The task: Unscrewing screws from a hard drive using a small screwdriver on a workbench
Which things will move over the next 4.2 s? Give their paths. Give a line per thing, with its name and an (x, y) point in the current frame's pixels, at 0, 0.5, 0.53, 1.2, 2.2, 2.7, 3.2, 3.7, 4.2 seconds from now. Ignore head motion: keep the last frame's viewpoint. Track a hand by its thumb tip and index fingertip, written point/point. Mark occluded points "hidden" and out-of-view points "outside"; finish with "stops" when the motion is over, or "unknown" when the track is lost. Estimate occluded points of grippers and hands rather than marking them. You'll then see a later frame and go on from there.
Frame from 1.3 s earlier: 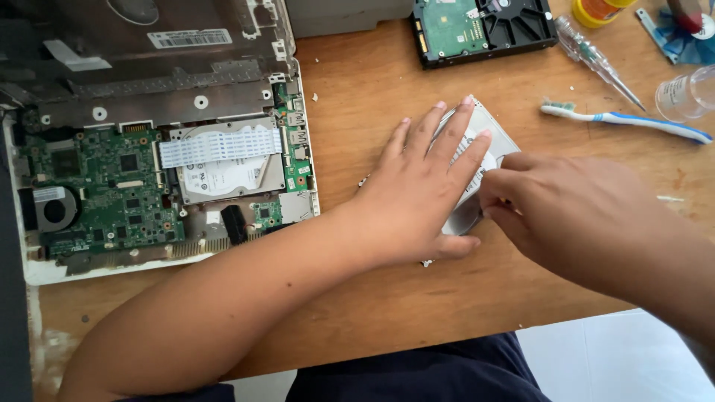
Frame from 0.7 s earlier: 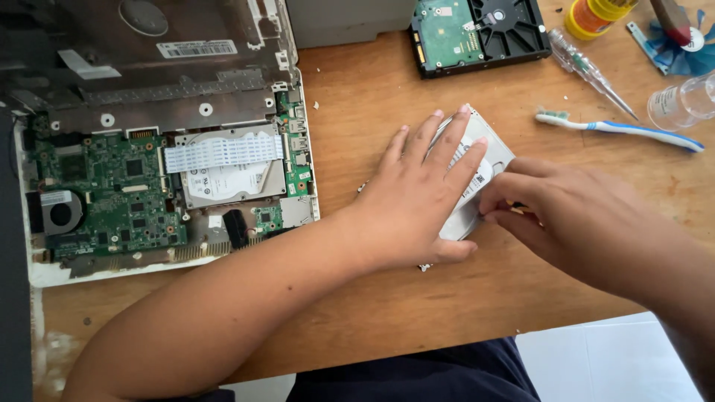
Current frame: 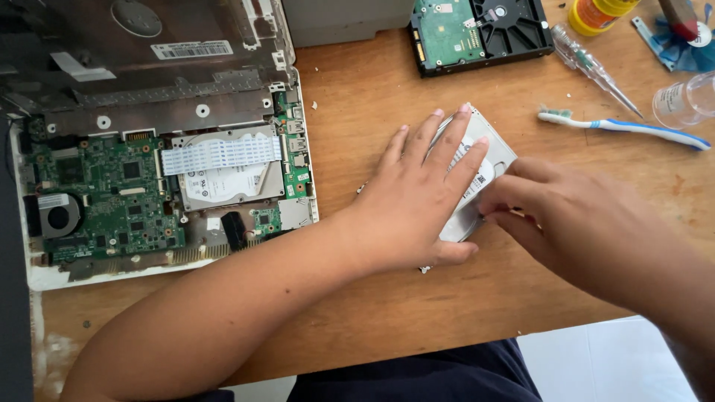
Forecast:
orange and black screwdriver: hidden hidden hidden (544, 208) (545, 222) (547, 219) (549, 217) (548, 216) (556, 212)
left hand: (470, 254)/(482, 143) (471, 254)/(483, 144) (471, 253)/(483, 144) (472, 253)/(482, 145) (471, 254)/(483, 143) (472, 253)/(484, 143) (470, 254)/(483, 143) (470, 254)/(483, 143) (505, 262)/(520, 119)
right hand: (495, 218)/(491, 223) (495, 222)/(491, 223) (494, 223)/(491, 223) (517, 215)/(503, 201) (543, 226)/(547, 195) (546, 225)/(549, 193) (548, 222)/(553, 190) (545, 223)/(550, 187) (526, 219)/(558, 171)

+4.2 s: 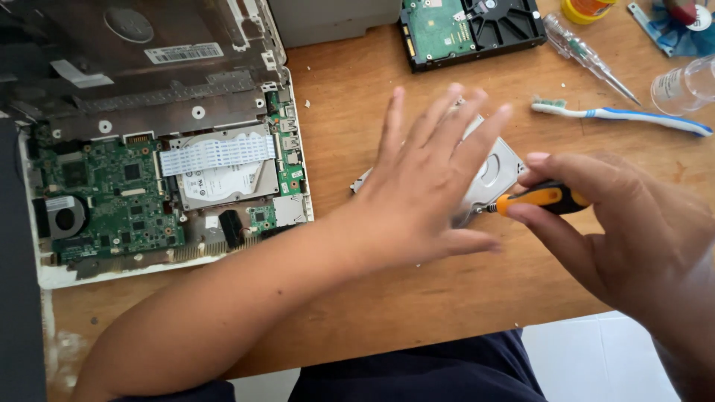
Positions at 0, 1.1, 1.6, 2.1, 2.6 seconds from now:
orange and black screwdriver: (538, 200) (550, 192) (536, 196) (547, 191) (555, 198)
left hand: (497, 253)/(505, 109) (566, 212)/(562, 88) (559, 224)/(571, 118) (573, 230)/(575, 89) (559, 225)/(579, 101)
right hand: (510, 208)/(539, 158) (553, 216)/(594, 175) (586, 251)/(563, 184) (543, 216)/(585, 177) (565, 257)/(572, 152)

